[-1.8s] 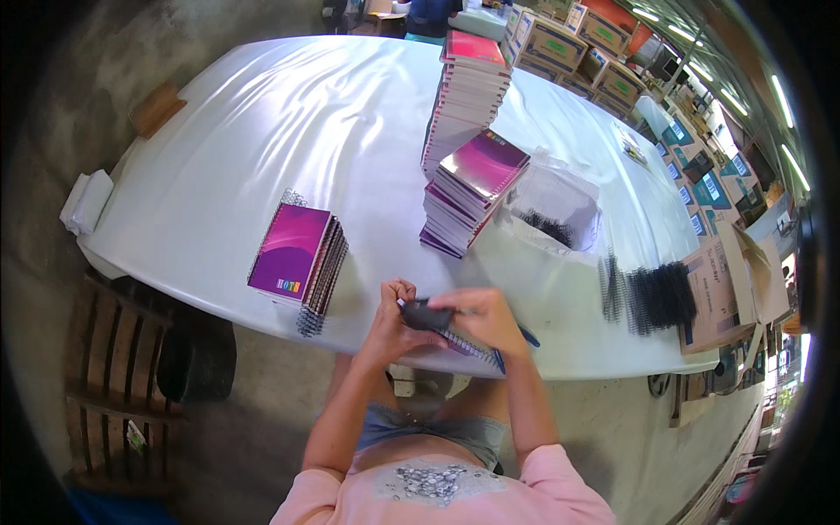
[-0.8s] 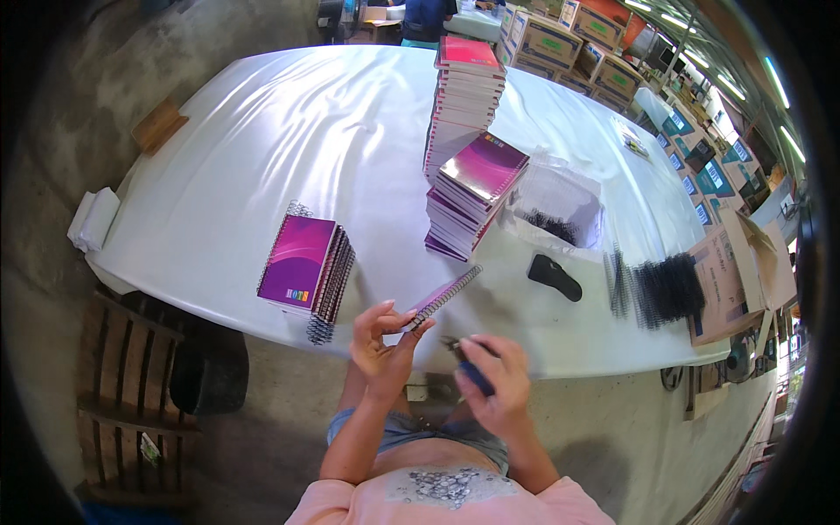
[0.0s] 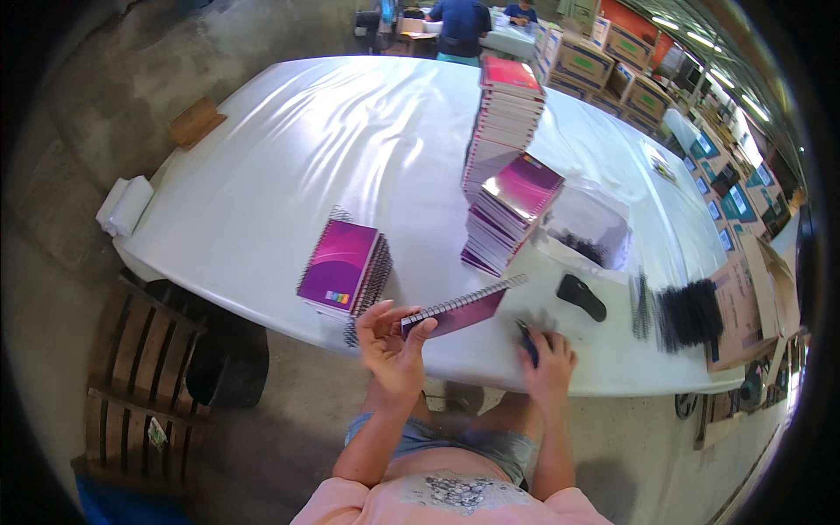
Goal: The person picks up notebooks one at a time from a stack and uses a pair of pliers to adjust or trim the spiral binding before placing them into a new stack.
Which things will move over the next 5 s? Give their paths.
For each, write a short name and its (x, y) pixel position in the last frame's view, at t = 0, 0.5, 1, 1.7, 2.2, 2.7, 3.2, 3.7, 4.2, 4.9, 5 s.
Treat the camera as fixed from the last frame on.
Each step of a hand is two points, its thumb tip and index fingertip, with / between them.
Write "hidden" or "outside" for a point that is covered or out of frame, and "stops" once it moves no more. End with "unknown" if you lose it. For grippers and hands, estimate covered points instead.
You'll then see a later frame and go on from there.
purple spiral notebook: (459, 311) (357, 270) (336, 243) (337, 271) stops
purple notebook: (522, 186) (522, 186) (522, 186) (522, 186) (522, 186) (523, 187) (489, 305) (484, 341) (463, 335) (472, 330) (473, 331)
blue-handled pliers: (530, 344) (549, 337) stops
black spiral binding coil: hidden hidden hidden hidden hidden hidden hidden (641, 304) (567, 330) (532, 353) (534, 348)
left hand: (432, 322)/(386, 302) (305, 304)/(294, 292) (285, 297)/(287, 275) (298, 291)/(295, 268) (293, 289)/(303, 274) (247, 317)/(243, 303) (507, 381)/(498, 349) (512, 352)/(489, 331) (501, 347)/(479, 338) (504, 347)/(487, 331) (505, 347)/(488, 332)
right hand: (517, 355)/(531, 330) (405, 250)/(409, 213) (296, 287)/(271, 284) (320, 269)/(312, 233) (344, 247)/(354, 226) (528, 195)/(575, 188) (519, 329)/(527, 289) (621, 295)/(634, 277) (536, 344)/(531, 330) (519, 348)/(517, 335) (529, 343)/(531, 329)

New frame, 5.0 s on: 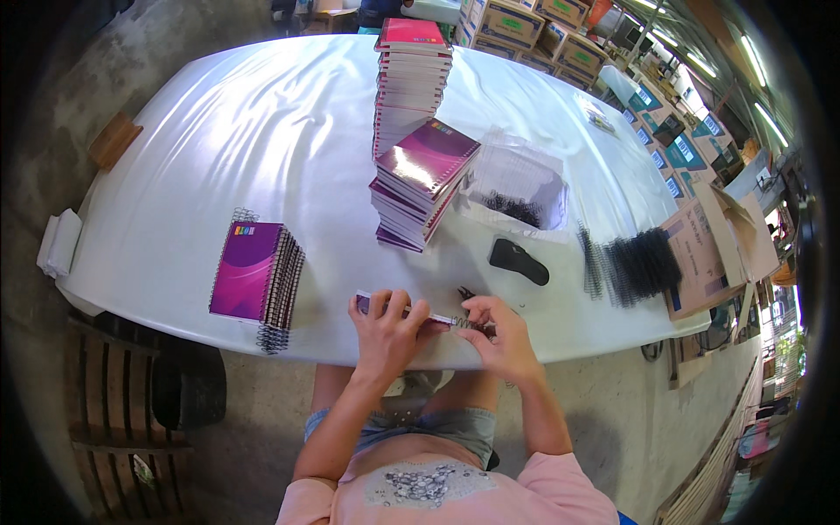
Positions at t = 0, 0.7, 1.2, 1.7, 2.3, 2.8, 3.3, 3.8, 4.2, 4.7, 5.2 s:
purple notebook: (404, 314) (405, 310) (402, 319) (398, 323) (405, 323) (407, 321) (399, 307) (376, 294) (378, 294) (320, 321) (221, 268)
blue-handled pliers: (472, 299) (472, 299) (472, 299) (472, 299) (472, 299) (472, 299) (482, 313) (410, 353) (400, 374) (472, 313) (475, 314)
black rubber pad: (518, 261) (518, 261) (518, 256) (446, 314) (418, 318) (403, 297) (517, 266) stops
black spiral binding coil: (472, 325) (475, 334) (469, 350) (459, 348) (437, 337) (419, 325) (403, 300) (384, 296) (388, 298) (304, 296) (181, 250)
left hand: (442, 326)/(420, 314) (425, 320)/(422, 310) (434, 341)/(409, 322) (432, 343)/(402, 321) (420, 324)/(374, 288) (423, 337)/(372, 288) (392, 314)/(364, 300) (382, 319)/(335, 304) (382, 330)/(345, 312) (277, 343)/(264, 327) (196, 300)/(187, 299)
right hand: (466, 321)/(466, 305) (438, 321)/(447, 315) (527, 274)/(527, 258) (455, 320)/(447, 312) (442, 313)/(423, 300) (426, 307)/(404, 293) (474, 334)/(494, 299) (406, 371)/(409, 333) (404, 384)/(400, 343) (446, 322)/(452, 283) (251, 223)/(244, 200)

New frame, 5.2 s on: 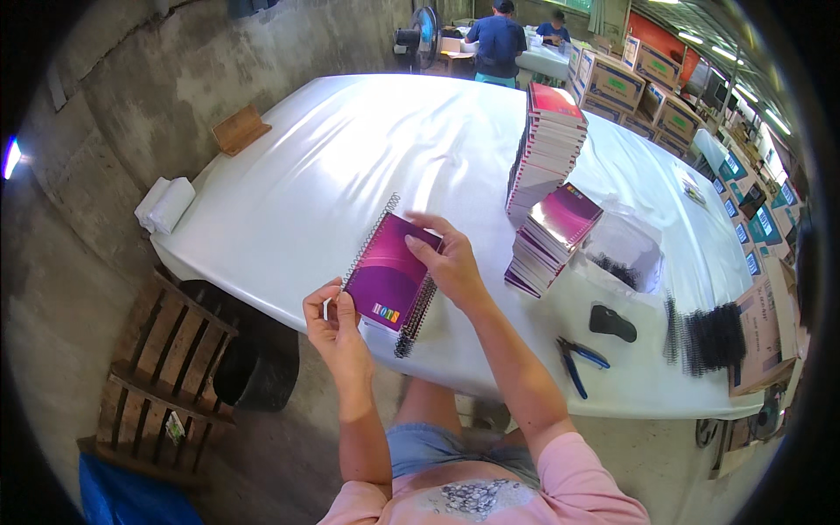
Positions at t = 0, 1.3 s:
purple notebook: (391, 270) (411, 272)
purple notebook: (566, 214) (602, 221)
black spiral binding coil: (369, 244) (389, 259)
left hand: (341, 293)/(333, 290) (368, 336)/(328, 320)
right hand: (409, 240)/(404, 219) (609, 231)/(647, 207)

